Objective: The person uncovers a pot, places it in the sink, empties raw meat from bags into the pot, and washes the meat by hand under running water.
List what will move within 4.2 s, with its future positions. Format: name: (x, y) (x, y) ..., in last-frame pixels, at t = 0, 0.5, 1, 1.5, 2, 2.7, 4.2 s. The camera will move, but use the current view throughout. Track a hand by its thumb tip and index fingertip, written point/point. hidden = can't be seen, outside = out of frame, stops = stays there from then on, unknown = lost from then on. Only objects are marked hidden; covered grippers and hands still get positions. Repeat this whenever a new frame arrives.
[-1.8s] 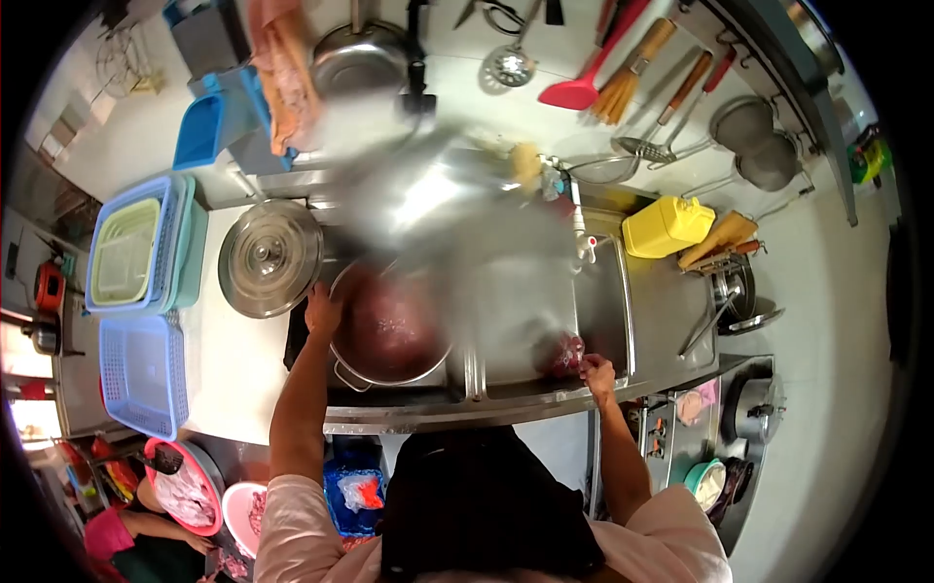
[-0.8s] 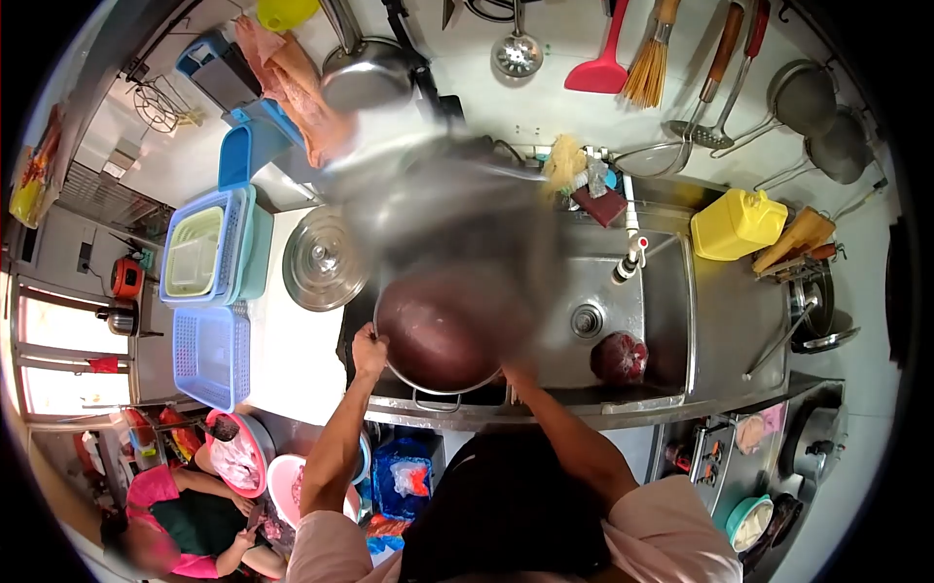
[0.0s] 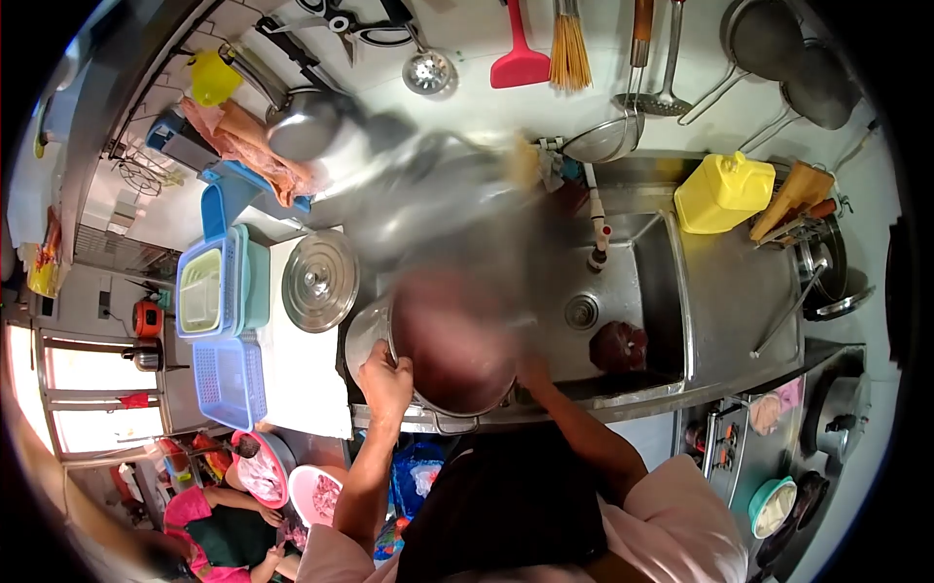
large stainless steel pot: (438, 341) (441, 337) (447, 331) (445, 331) (447, 329) stops
left hand: (400, 359)/(390, 366) (425, 353)/(417, 359) (437, 338)/(429, 342) (449, 338)/(440, 340) (456, 337)/(447, 335) (466, 338)/(456, 335) (479, 342)/(467, 338)
right hand: (510, 349)/(518, 345) (523, 338)/(518, 336) (512, 316)/(523, 293) (495, 330)/(506, 294) (489, 329)/(498, 292) (490, 325)/(499, 287) (493, 322)/(505, 285)

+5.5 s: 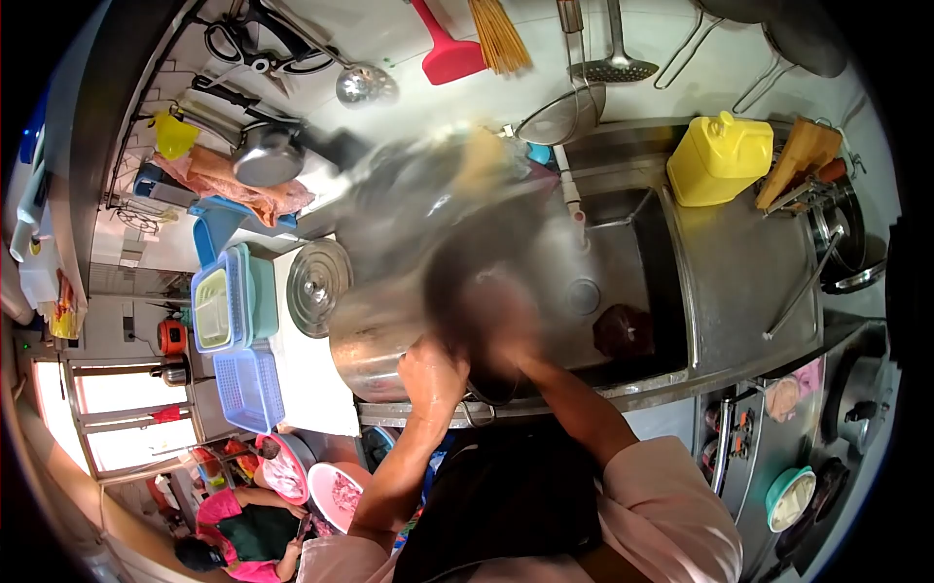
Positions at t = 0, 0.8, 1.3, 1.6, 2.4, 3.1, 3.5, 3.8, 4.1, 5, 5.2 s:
large stainless steel pot: (433, 321) (437, 321) (438, 319) (440, 317) (446, 316) (448, 314) (447, 315) (447, 317) (458, 318) stops
left hand: (458, 344)/(443, 340) (470, 345)/(457, 343) (471, 343)/(459, 339) (474, 340)/(461, 337) (479, 338)/(467, 338) (489, 332)/(475, 334) (489, 336)/(474, 336) (490, 343)/(474, 343) (502, 348)/(486, 352) stops

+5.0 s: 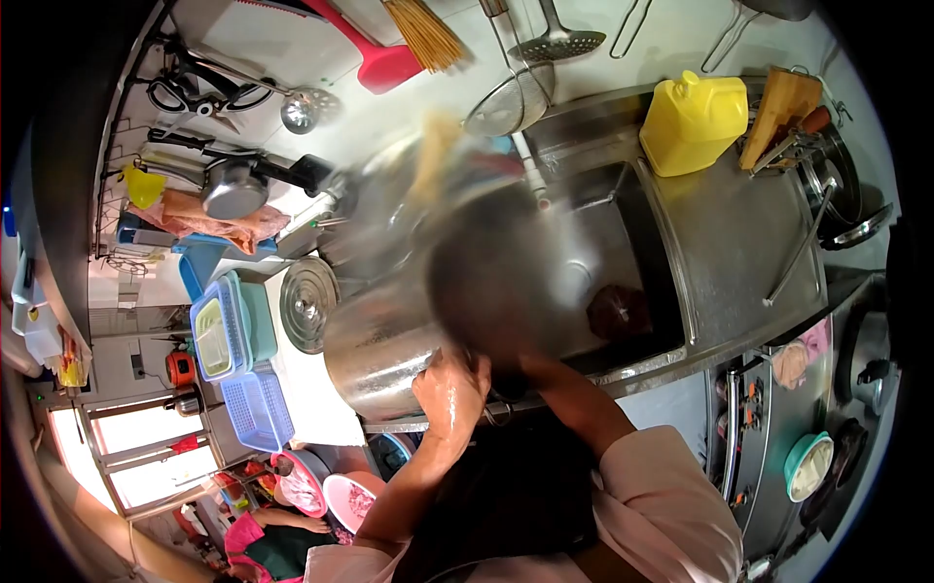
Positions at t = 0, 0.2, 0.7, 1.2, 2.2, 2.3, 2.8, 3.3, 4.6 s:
large stainless steel pot: (430, 321) (428, 320) (427, 320) (430, 320) (433, 318) (438, 317) (443, 313) (445, 313) (455, 320)
left hand: (475, 350)/(458, 358) (472, 350)/(456, 357) (470, 347)/(455, 356) (476, 347)/(460, 358) (481, 344)/(466, 356) (485, 343)/(470, 356) (496, 340)/(479, 353) (501, 335)/(482, 352) (488, 360)/(457, 328)

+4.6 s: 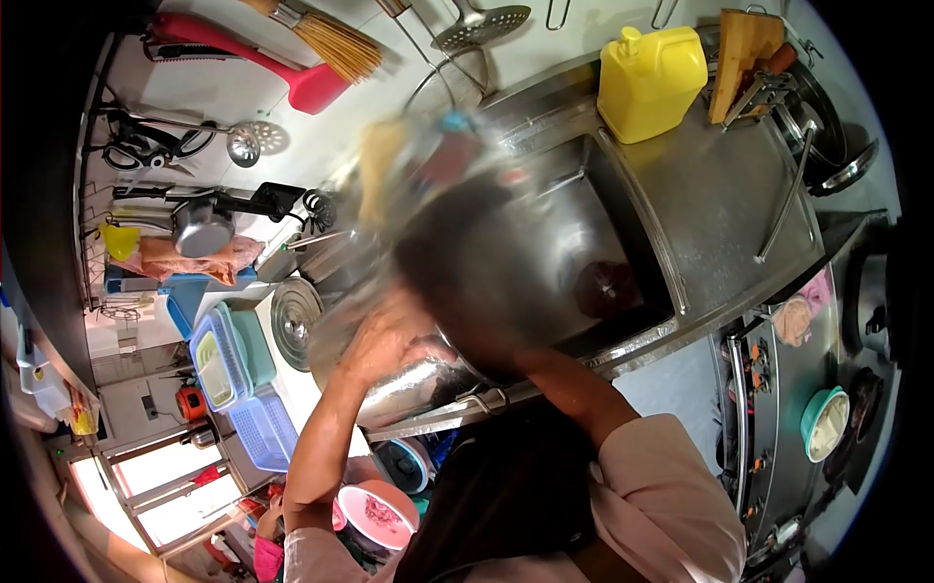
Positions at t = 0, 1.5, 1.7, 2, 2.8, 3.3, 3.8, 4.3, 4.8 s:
large stainless steel pot: (420, 324) (425, 322) (426, 321) (427, 320) (427, 320) (425, 321) (451, 320) (449, 321) (442, 323)
left hand: (450, 361)/(414, 334) (462, 357)/(451, 313) (464, 355)/(453, 311) (464, 353)/(454, 309) (460, 346)/(448, 308) (464, 350)/(452, 308) (452, 368)/(443, 322) (445, 374)/(435, 332) (442, 377)/(431, 334)

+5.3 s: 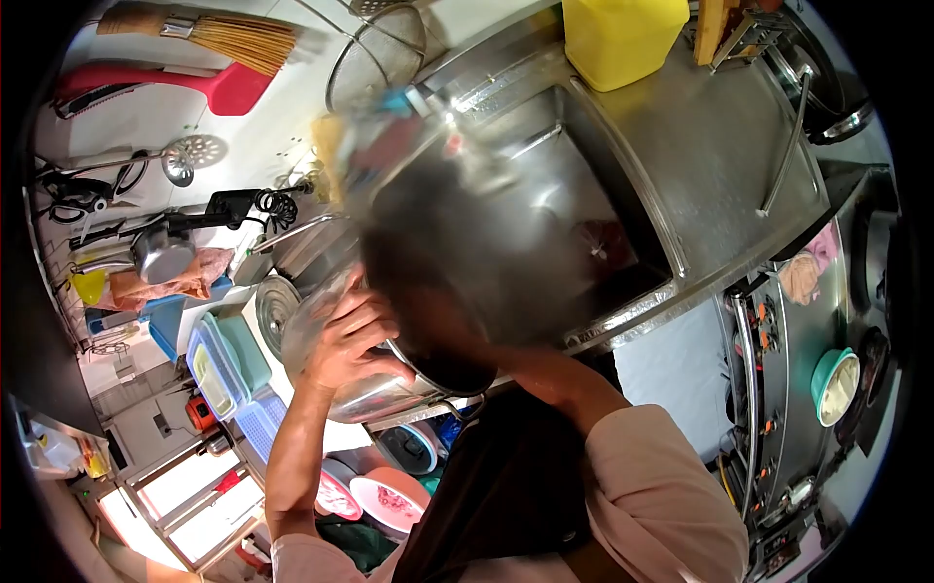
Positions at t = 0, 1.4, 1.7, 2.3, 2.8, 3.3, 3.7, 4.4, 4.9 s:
left hand: (409, 382)/(393, 333) (444, 343)/(428, 295) (444, 340)/(428, 294) (421, 353)/(401, 303) (435, 327)/(418, 280) (431, 326)/(416, 281) (435, 326)/(419, 280) (434, 323)/(418, 279) (426, 337)/(413, 287)
right hand: (417, 316)/(408, 277) (430, 320)/(426, 288) stops

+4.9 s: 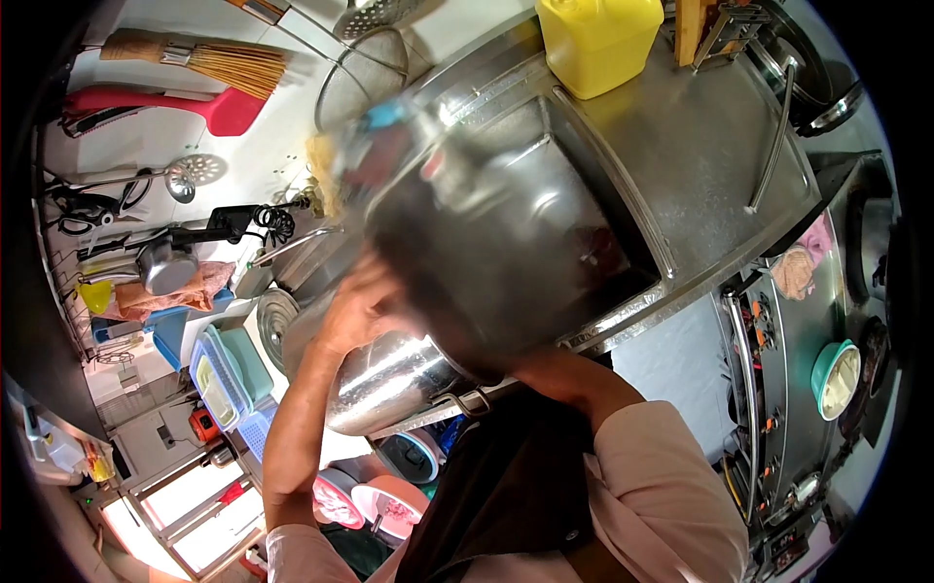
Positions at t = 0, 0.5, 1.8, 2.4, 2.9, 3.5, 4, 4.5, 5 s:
large stainless steel pot: (393, 335) (382, 345) (365, 326) (362, 336) (387, 348) (394, 342) (393, 326) (396, 337) (396, 336)
left hand: (413, 342)/(400, 295) (367, 401)/(349, 348) (357, 399)/(342, 358) (370, 378)/(350, 332) (404, 363)/(382, 319) (431, 349)/(411, 303) (433, 345)/(412, 300) stops
right hand: (422, 333)/(423, 300) (429, 341)/(425, 318) (492, 275)/(490, 265) (432, 331)/(426, 297) (421, 352)/(405, 314) (427, 347)/(410, 312) unknown

